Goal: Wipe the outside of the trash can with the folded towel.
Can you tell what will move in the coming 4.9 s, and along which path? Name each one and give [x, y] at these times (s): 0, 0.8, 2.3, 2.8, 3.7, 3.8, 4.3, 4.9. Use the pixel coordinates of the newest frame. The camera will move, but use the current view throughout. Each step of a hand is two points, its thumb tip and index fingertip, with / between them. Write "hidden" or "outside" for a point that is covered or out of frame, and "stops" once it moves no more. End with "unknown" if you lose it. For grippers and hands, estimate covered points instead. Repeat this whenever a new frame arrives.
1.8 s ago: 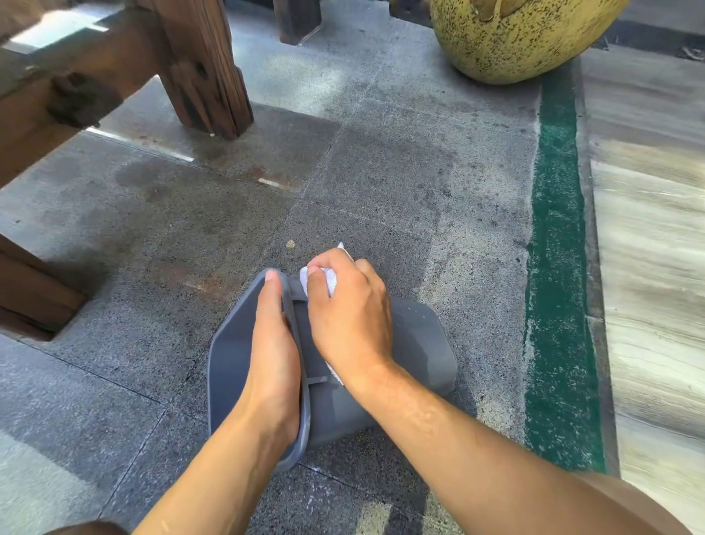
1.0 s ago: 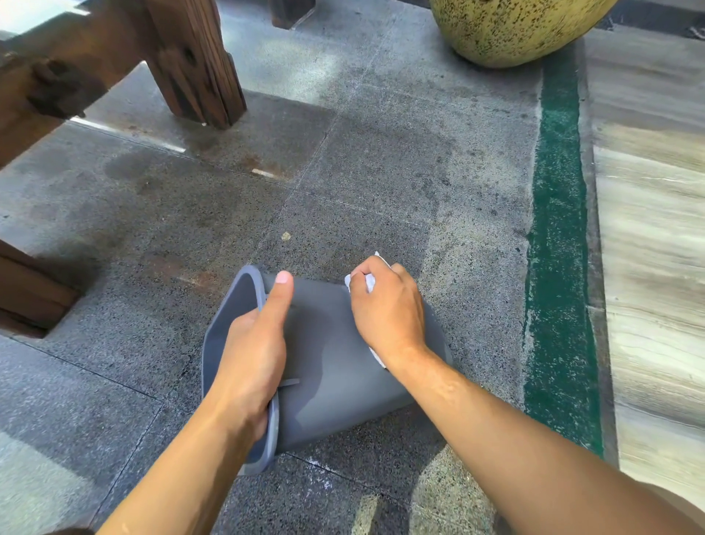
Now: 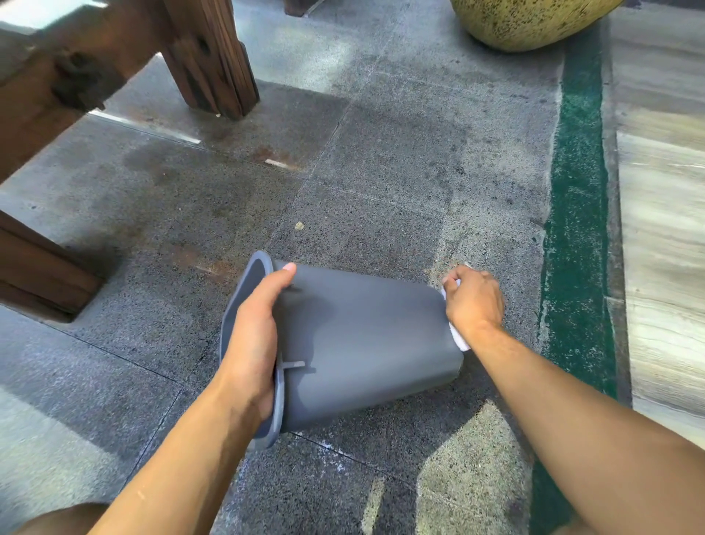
gray plastic trash can: [344, 342] [347, 375] [326, 343] [326, 344] [334, 343] [335, 340] [335, 344] [340, 346]
small white towel: [455, 314] [385, 283] [333, 309] [380, 305] [451, 313] [463, 315] [385, 300] [319, 288]
left hand: [297, 267]/[327, 290] [313, 313]/[355, 312] [270, 287]/[321, 293] [274, 291]/[318, 301] [286, 291]/[324, 300] [291, 292]/[328, 300] [303, 283]/[342, 306] [296, 276]/[336, 285]
right hand: [456, 280]/[446, 288] [363, 224]/[360, 232] [319, 294]/[321, 303] [363, 287]/[368, 297] [441, 287]/[437, 292] [456, 289]/[450, 291] [366, 256]/[362, 258] [309, 284]/[313, 268]

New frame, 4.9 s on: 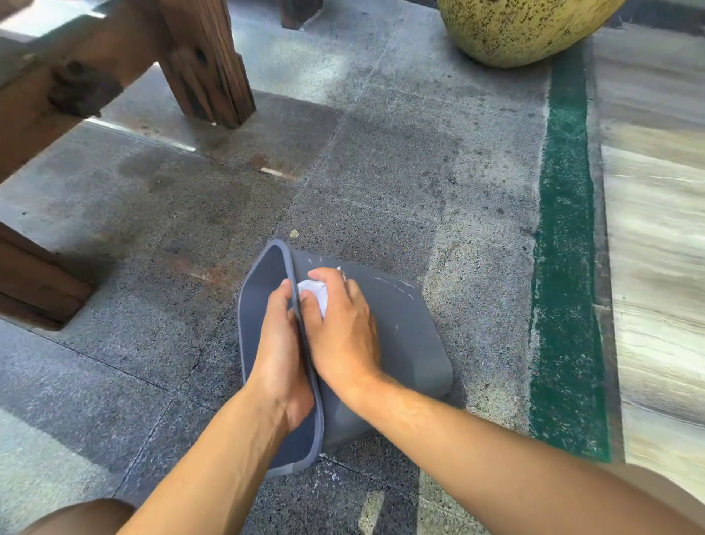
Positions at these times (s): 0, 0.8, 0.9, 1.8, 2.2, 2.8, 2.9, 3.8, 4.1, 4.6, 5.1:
gray plastic trash can: [336, 353] [330, 356] [332, 355] [334, 347] [338, 349] [333, 384] [334, 387] [344, 397] [345, 397] [351, 392] [358, 392]
small white towel: [315, 296] [328, 300] [339, 298] [409, 300] [435, 343] [355, 312] [325, 321] [319, 297] [347, 297] [400, 295] [448, 326]
left hand: [293, 283]/[332, 293] [283, 289]/[332, 296] [283, 289]/[331, 297] [281, 300]/[310, 309] [291, 296]/[322, 311] [270, 282]/[330, 298] [271, 279]/[331, 297] [267, 300]/[307, 321] [262, 305]/[299, 332] [257, 305]/[295, 334] [266, 299]/[300, 328]
right hand: [305, 291]/[310, 275] [325, 292]/[328, 294] [334, 291]/[336, 293] [404, 290]/[405, 294] [443, 314]/[439, 320] [338, 266]/[340, 269] [305, 272]/[309, 271] [301, 288]/[313, 286] [330, 287]/[337, 288] [387, 283]/[389, 286] [440, 308]/[438, 313]

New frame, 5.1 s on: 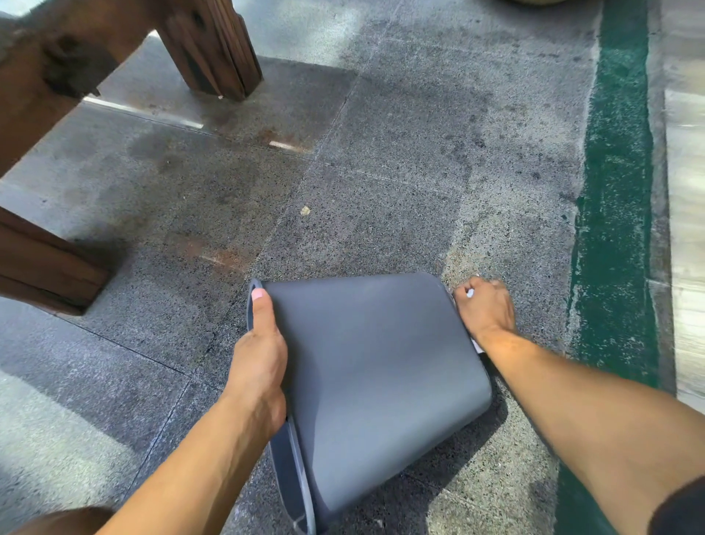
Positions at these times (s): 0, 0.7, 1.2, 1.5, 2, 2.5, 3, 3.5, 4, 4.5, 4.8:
gray plastic trash can: [366, 384] [385, 401] [319, 311] [314, 315] [308, 318] [303, 312] [316, 311] [308, 326] stops
small white towel: [471, 307] [464, 226] [334, 286] [306, 277] [330, 269] [377, 254] [443, 251] [469, 290] [336, 248] [310, 275] [310, 262]
left hand: [261, 284]/[303, 314] [304, 301]/[346, 305] [269, 242]/[331, 251] [258, 252]/[312, 260] [245, 248]/[300, 251] [247, 247]/[289, 255] [274, 266]/[298, 274] [266, 266]/[290, 275] [282, 251]/[323, 269] [258, 244]/[311, 253] [256, 243]/[309, 256]
right hand: [463, 287]/[460, 293] [460, 177]/[450, 185] [308, 248]/[307, 251] [279, 266]/[285, 267] [314, 261]/[322, 269] [363, 239]/[369, 246] [428, 215]/[431, 224] [450, 252]/[450, 259] [332, 260]/[333, 201] [290, 265]/[285, 232] [296, 261]/[291, 234]

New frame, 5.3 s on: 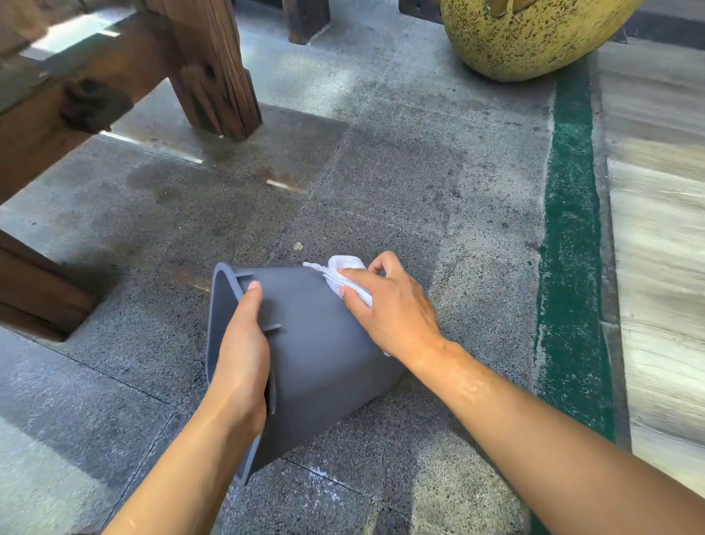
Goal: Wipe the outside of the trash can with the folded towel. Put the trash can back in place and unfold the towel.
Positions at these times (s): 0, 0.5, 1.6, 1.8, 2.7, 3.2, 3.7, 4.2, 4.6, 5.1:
gray plastic trash can: [308, 353] [315, 348] [279, 369] [320, 354] [229, 354] [224, 368] [146, 321] stops
small white towel: [350, 282] [401, 277] [391, 325] [452, 340] [371, 429] [385, 477] outside hidden hidden hidden
left hand: [260, 282]/[305, 298] [262, 285]/[294, 292] [281, 261]/[327, 308] [214, 306]/[183, 335] [112, 345]/[141, 295] [136, 335]/[129, 308] outside unknown
right hand: [349, 287]/[346, 273] [400, 277]/[400, 269] [352, 291]/[356, 291] [413, 266]/[427, 298] [319, 406]/[345, 428] [318, 472]/[342, 482] outside unknown

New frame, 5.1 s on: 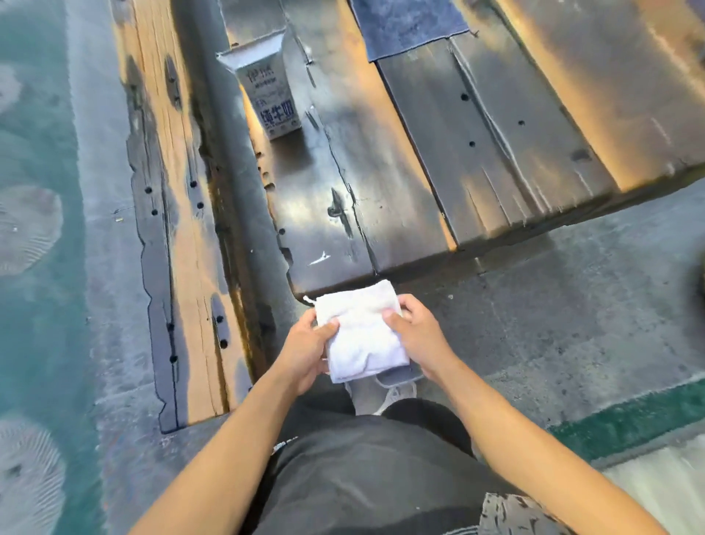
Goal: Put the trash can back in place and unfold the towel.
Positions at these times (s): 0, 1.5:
small white towel: [361, 331] [323, 254]
left hand: [334, 319]/[338, 311] [305, 280]/[296, 271]
right hand: [386, 313]/[385, 311] [355, 267]/[362, 254]

